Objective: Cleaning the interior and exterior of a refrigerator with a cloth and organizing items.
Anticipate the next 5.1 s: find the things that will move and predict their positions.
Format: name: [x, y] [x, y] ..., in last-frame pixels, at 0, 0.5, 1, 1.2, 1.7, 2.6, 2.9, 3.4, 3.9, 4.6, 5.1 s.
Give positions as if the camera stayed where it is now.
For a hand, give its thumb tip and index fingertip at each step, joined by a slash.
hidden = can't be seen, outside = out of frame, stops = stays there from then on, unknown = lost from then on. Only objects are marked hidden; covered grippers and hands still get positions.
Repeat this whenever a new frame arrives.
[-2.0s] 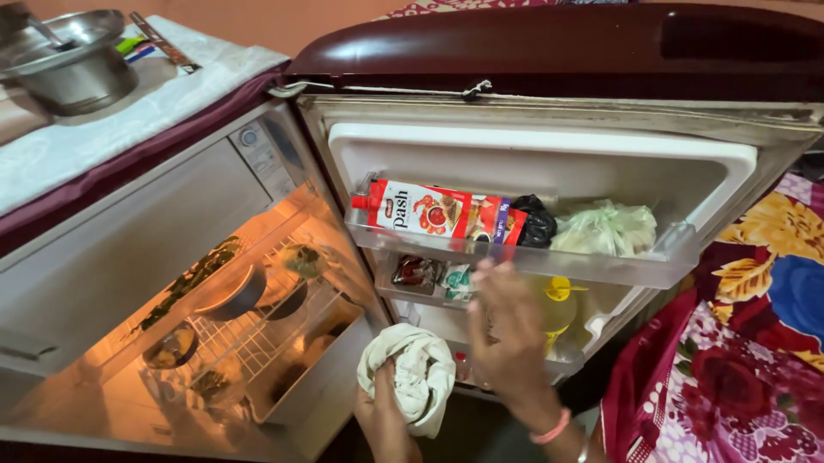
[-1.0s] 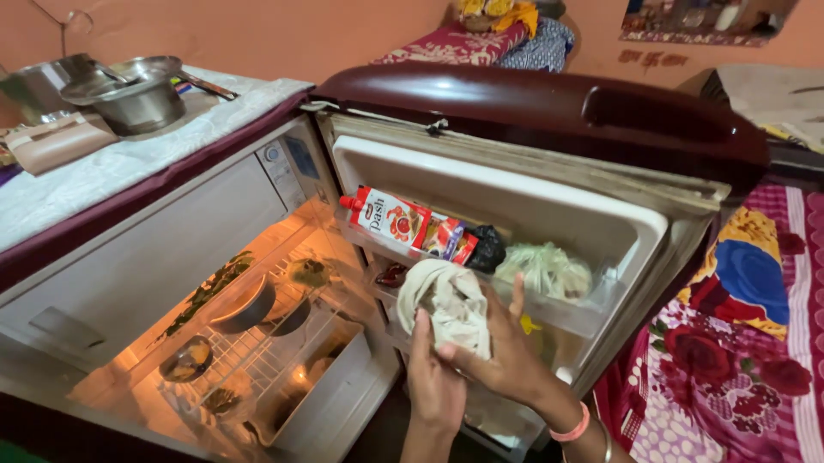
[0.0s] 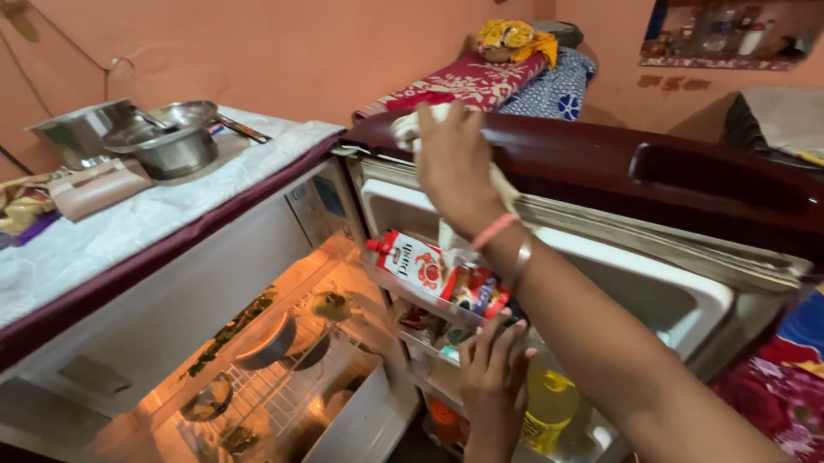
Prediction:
white cleaning cloth: [431, 148] [422, 165] [568, 149] [486, 147] [446, 165] [713, 194] [696, 214] [686, 181] [760, 82] [678, 176] [705, 198]
maroon refrigerator door: [528, 296] [512, 295] [508, 299] [495, 297] [501, 291] [578, 243] [586, 231] [598, 229] [596, 233] [582, 238] [568, 236]
left hand: [533, 353]/[523, 325] [503, 353]/[498, 337] [503, 355]/[498, 334] [501, 352]/[498, 335] [494, 347]/[494, 331] [624, 252]/[595, 183] [629, 249]/[598, 182] [646, 241]/[604, 183] [618, 219]/[601, 180] [611, 214]/[602, 178] [592, 202]/[604, 178]
right hand: [428, 149]/[424, 110] [424, 150]/[417, 137] [555, 144]/[552, 110] [425, 122]/[418, 91] [435, 125]/[433, 117] [754, 179]/[689, 136] [751, 215]/[673, 191] [699, 197]/[689, 141] [733, 115]/[779, 23] [712, 185]/[679, 166] [768, 212]/[699, 194]

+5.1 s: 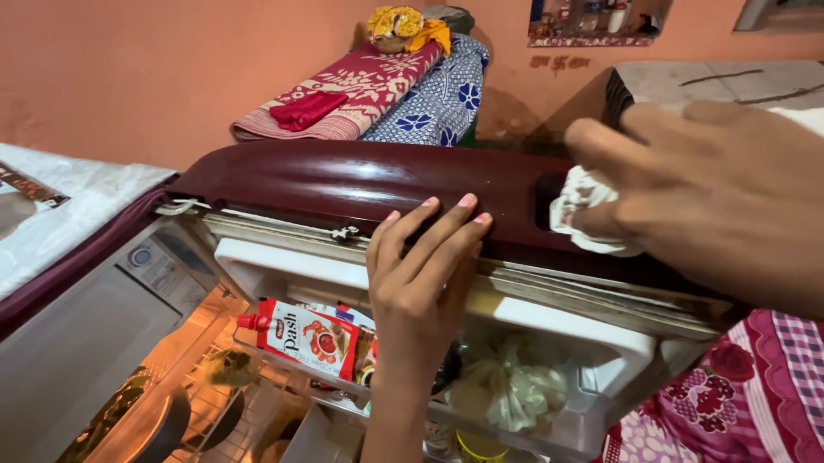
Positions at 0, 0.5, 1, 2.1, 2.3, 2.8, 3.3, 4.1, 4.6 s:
white cleaning cloth: [590, 212] [690, 206] [567, 199] [591, 192] [552, 207] [592, 200] [538, 192] [428, 176] [495, 175]
maroon refrigerator door: [444, 322] [430, 309] [428, 303] [422, 311] [417, 311] [422, 319] [423, 308] [407, 306] [416, 314]
left hand: [473, 243]/[480, 216] [461, 239]/[466, 212] [459, 239]/[466, 212] [453, 231]/[458, 206] [449, 231]/[457, 203] [449, 231]/[458, 202] [445, 225]/[436, 193] [424, 228]/[403, 235] [433, 228]/[407, 245]
right hand: [652, 225]/[583, 206] [679, 206]/[615, 176] [613, 216]/[553, 196] [605, 230]/[553, 163] [584, 228]/[540, 172] [639, 206]/[596, 195] unknown

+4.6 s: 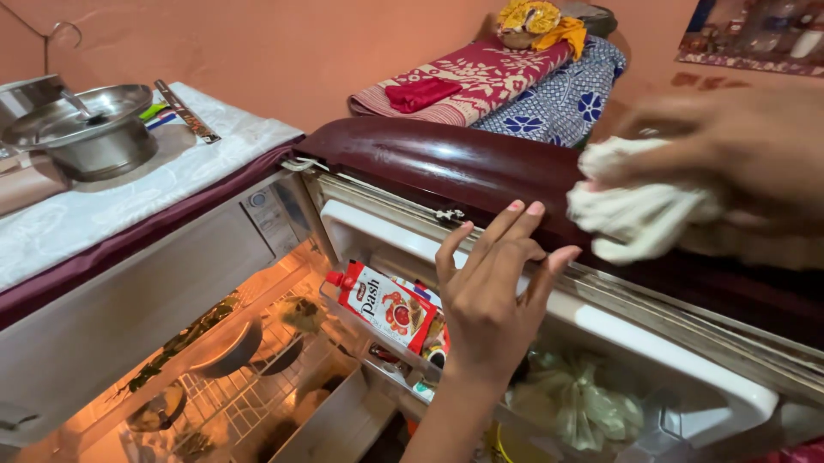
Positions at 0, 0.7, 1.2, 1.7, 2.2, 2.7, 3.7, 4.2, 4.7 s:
white cleaning cloth: [641, 206] [479, 140] [349, 151] [397, 168] [526, 179] [324, 149] [532, 209] [572, 184] [613, 157]
maroon refrigerator door: [528, 328] [514, 335] [466, 330] [488, 329] [491, 321] [457, 304] [506, 327] [529, 327] [537, 328]
left hand: [569, 247]/[538, 257] [552, 273]/[480, 211] [477, 287]/[408, 240] [461, 244]/[346, 188] [429, 218]/[403, 175] [456, 223]/[389, 185] [462, 225]/[407, 177] [530, 242]/[505, 199] [526, 234]/[498, 195]
right hand: [662, 214]/[590, 183] [477, 127]/[442, 90] [307, 145]/[298, 120] [428, 181]/[361, 162] [576, 172]/[480, 152] [326, 135]/[277, 121] [567, 217]/[491, 195] unknown

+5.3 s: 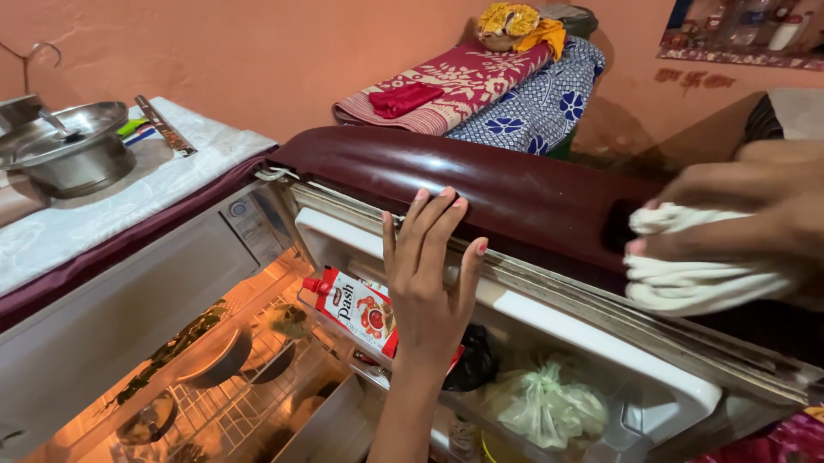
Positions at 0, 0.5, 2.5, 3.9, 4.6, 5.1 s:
white cleaning cloth: [702, 264] [761, 185] [677, 196] [637, 139] [447, 157] [366, 259]
maroon refrigerator door: [509, 324] [514, 321] [508, 329] [515, 315] [474, 282] [474, 282]
left hand: [480, 241]/[460, 204] [565, 258]/[541, 216] [583, 252]/[574, 238] [579, 258]/[570, 233] [527, 287]/[464, 258] [470, 328]/[435, 266]
right hand: [725, 277]/[643, 252] [744, 205]/[692, 159] [753, 229]/[714, 154] [657, 164]/[641, 88] [456, 157]/[410, 111] unknown

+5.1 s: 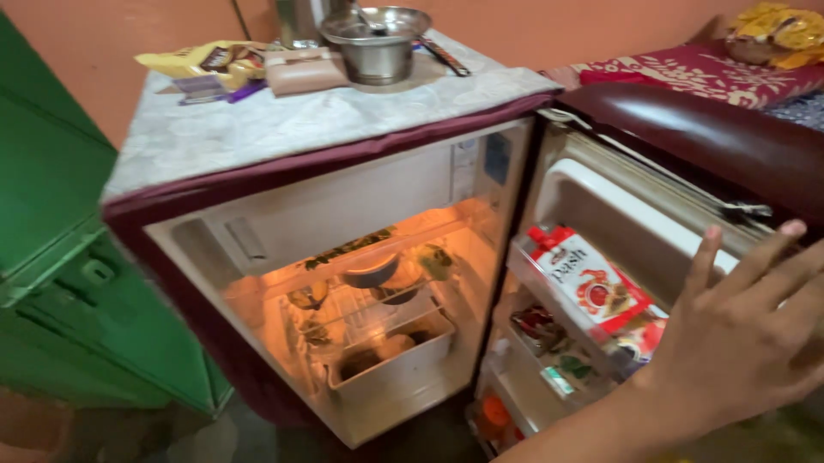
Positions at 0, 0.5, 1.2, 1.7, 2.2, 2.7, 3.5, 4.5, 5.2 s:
white cleaning cloth: [716, 228] [597, 321] [468, 163] [411, 180] [299, 194] [244, 199] [185, 219] [155, 125] [191, 145]
left hand: outside [392, 169]/[384, 154] [302, 130]/[285, 138] [276, 161]/[252, 145] [177, 166]/[166, 156] [122, 165]/[111, 158] [108, 166]/[104, 157] [133, 105]/[68, 72] outside

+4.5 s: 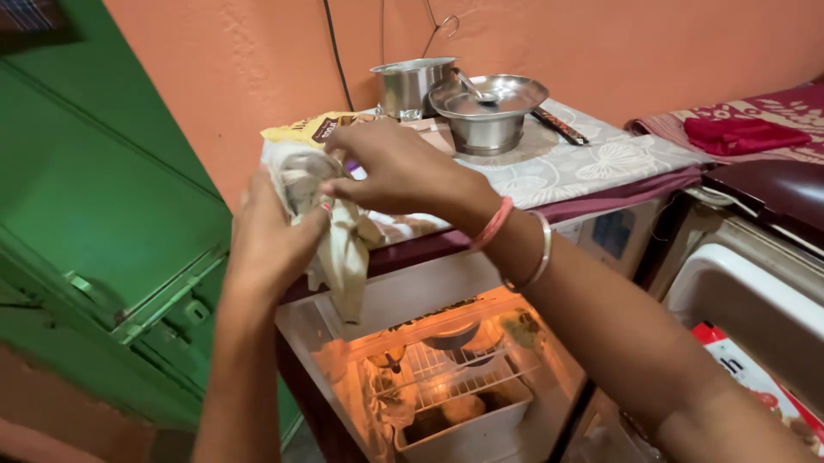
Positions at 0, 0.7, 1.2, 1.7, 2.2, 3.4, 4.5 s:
white cleaning cloth: [319, 212] [344, 228] [344, 228] [344, 228] [344, 228] [344, 228] hidden
steel pot of milk: [413, 87] [413, 87] [436, 93] [431, 52] [465, 49] [546, 452] outside
left hand: [319, 202]/[267, 174] [387, 44]/[380, 66] [400, 79]/[405, 81] [386, 38]/[392, 46] [384, 21]/[389, 40] outside/[481, 458] outside
right hand: [326, 192]/[332, 154] [478, 31]/[498, 38] [477, 56]/[486, 62] [488, 13]/[491, 21] outside [628, 445]/[614, 431] outside

